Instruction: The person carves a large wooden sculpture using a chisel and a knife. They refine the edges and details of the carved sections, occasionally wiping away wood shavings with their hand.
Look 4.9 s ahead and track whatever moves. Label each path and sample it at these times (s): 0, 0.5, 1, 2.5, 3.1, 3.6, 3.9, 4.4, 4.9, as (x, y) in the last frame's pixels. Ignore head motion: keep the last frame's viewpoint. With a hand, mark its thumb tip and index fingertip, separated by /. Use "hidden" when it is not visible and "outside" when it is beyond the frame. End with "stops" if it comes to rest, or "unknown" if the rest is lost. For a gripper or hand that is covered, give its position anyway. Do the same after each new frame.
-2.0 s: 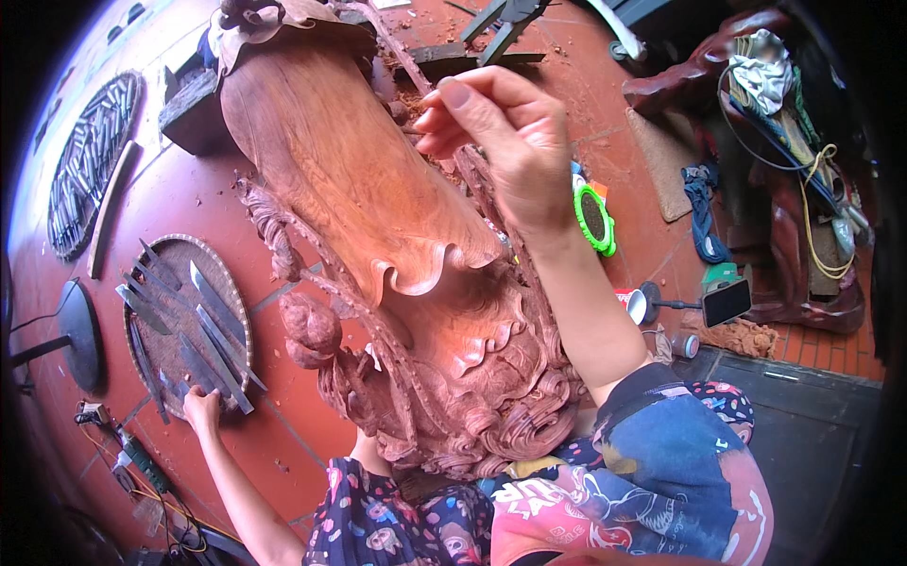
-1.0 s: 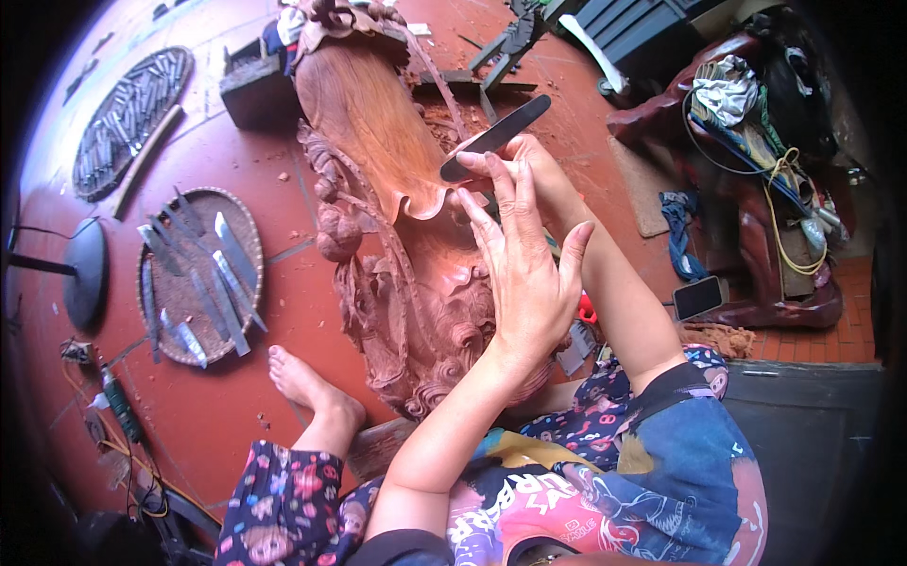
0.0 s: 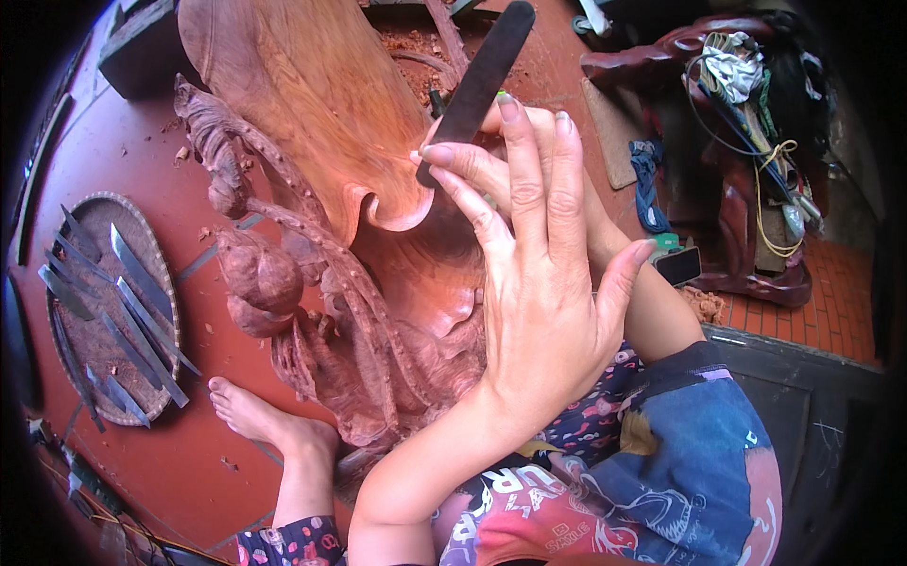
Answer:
flat dark steel scraper blade with rounded ends: (476, 93) (480, 93) (479, 91) (620, 98) (564, 86) (494, 96) (460, 103) (475, 102) (480, 96)
left hand: (633, 241)/(570, 115) (650, 242)/(589, 104) (632, 230)/(543, 110) (418, 223)/(406, 166) (456, 293)/(448, 228) (612, 257)/(520, 150) (597, 256)/(474, 145) (593, 255)/(468, 136) (606, 255)/(466, 138)
right hand: (441, 162)/(441, 149) (556, 225)/(494, 149) (567, 187)/(501, 96) (570, 89)/(561, 86) (512, 113)/(487, 101) (426, 154)/(430, 142) (421, 162)/(426, 153) (427, 158)/(427, 147) (434, 159)/(443, 154)

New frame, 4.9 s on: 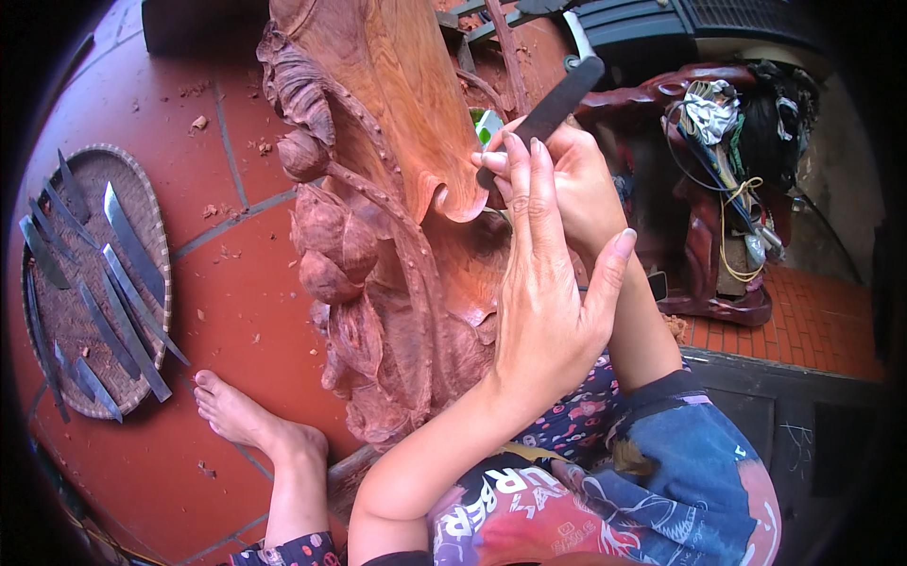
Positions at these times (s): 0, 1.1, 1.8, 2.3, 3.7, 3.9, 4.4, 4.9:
flat dark steel scraper blade with rounded ends: (541, 120) (593, 203) (563, 199) (572, 193) (573, 176) (568, 201) (571, 160) (563, 205)
left hand: (631, 252)/(529, 151) (682, 345)/(652, 221) (661, 324)/(591, 189) (657, 317)/(584, 185) (663, 296)/(595, 168) (662, 301)/(594, 170) (666, 278)/(599, 152) (645, 302)/(589, 179)
right hand: (486, 165)/(489, 163) (527, 202)/(529, 205) (494, 224)/(502, 216) (498, 224)/(502, 206) (496, 209)/(514, 199) (495, 214)/(511, 205) (498, 195)/(523, 196) (492, 216)/(505, 202)

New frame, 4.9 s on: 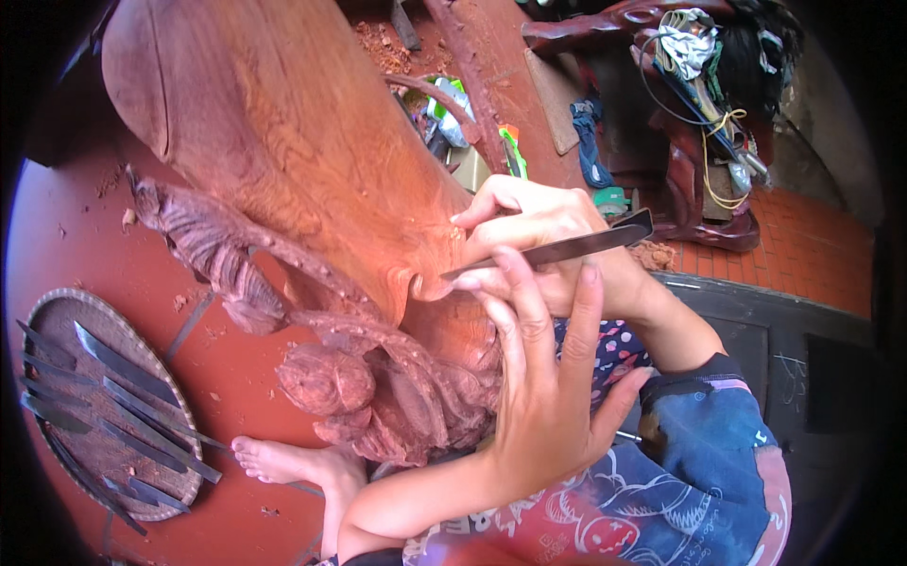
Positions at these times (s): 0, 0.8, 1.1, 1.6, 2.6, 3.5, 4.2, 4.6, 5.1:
flat dark steel scraper blade with rounded ends: (550, 253) (524, 211) (529, 205) (534, 221) (541, 182) (701, 166) (588, 132) (537, 104) (565, 105)
left hand: (636, 345)/(581, 237) (614, 306)/(583, 213) (610, 291)/(560, 187) (603, 289)/(567, 187) (614, 270)/(538, 162) (586, 415)/(609, 353) (499, 411)/(500, 363) (462, 394)/(408, 378) (475, 401)/(434, 382)
right hand: (471, 272)/(482, 245) (480, 187)/(452, 193) (461, 232)/(451, 212) (486, 228)/(461, 208) (488, 205)/(451, 183) (689, 172)/(639, 146) (568, 169)/(547, 155) (525, 128)/(501, 127) (580, 103)/(525, 116)

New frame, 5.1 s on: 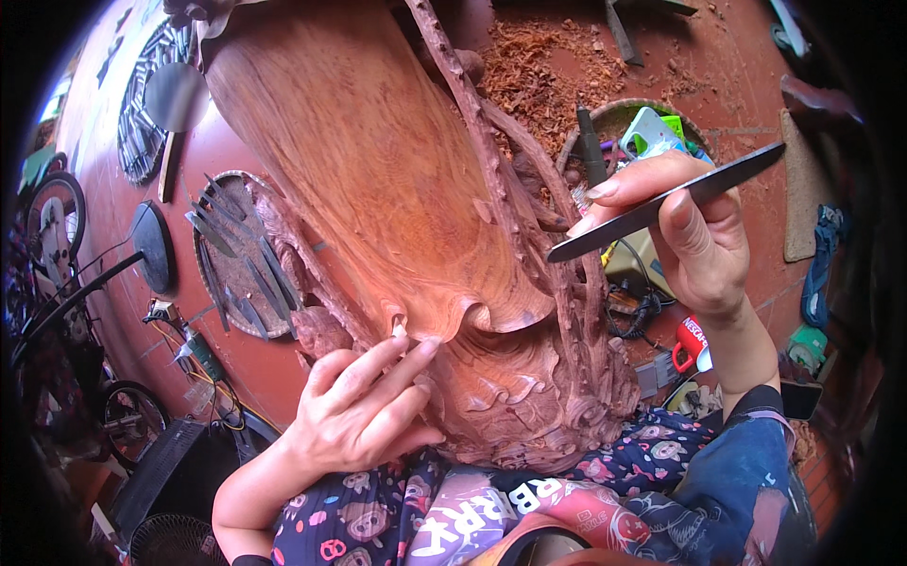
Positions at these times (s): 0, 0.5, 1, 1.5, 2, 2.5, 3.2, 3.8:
flat dark steel scraper blade with rounded ends: (666, 202) (266, 507) (373, 338) (523, 227) (479, 256) (476, 260) (472, 264) (471, 268)
left hand: (435, 431)/(408, 393) (413, 394)/(382, 361) (393, 303)/(341, 276) (483, 278)/(471, 241) (462, 273)/(448, 241) (457, 257)/(447, 233) (461, 265)/(449, 233) (457, 271)/(449, 240)
right hand: (676, 209)/(609, 201) (316, 490)/(293, 459) (282, 426)/(294, 410) (641, 34)/outside (525, 67)/(472, 86) (499, 69)/(454, 94) (499, 78)/(453, 102) (515, 87)/(465, 112)

